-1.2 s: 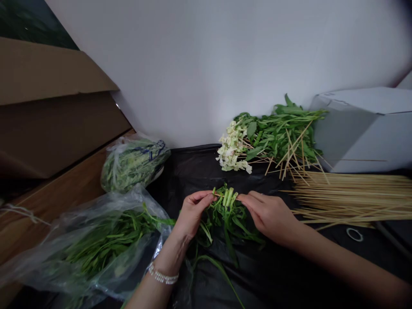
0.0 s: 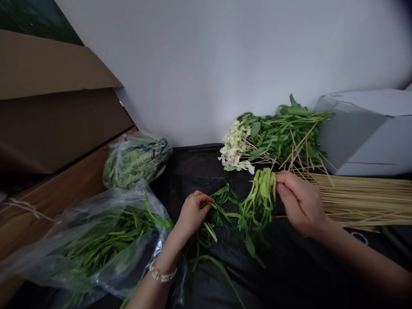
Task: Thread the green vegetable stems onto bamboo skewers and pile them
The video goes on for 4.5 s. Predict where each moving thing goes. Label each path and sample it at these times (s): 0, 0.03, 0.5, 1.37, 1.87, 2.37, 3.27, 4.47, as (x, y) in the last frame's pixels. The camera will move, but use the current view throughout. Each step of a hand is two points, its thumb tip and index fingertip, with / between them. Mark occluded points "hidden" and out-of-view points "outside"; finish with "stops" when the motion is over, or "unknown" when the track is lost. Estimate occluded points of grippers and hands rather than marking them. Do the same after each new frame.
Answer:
bamboo skewer threaded with green stems: (259, 197) (258, 197) (257, 197) (257, 196) (257, 195) (256, 197) (261, 191) (232, 205)
green stem with thick pale end: (209, 231) (209, 231) (209, 231) (208, 233) (195, 213) hidden hidden hidden
thin leafy green stem: (222, 208) (222, 208) (222, 208) (222, 208) (222, 208) (222, 208) (218, 196) (218, 206)
left hand: (209, 204)/(215, 202) (209, 205)/(215, 202) (213, 201)/(216, 200) (210, 235)/(216, 232) (190, 193)/(197, 178) (172, 250)/(171, 260) (205, 186)/(203, 181) (215, 193)/(215, 187)
right hand: (279, 186)/(273, 192) (278, 187)/(272, 192) (278, 187)/(272, 191) (279, 186)/(271, 190) (280, 186)/(273, 189) (280, 187)/(272, 190) (282, 182)/(275, 185) (251, 201)/(240, 195)

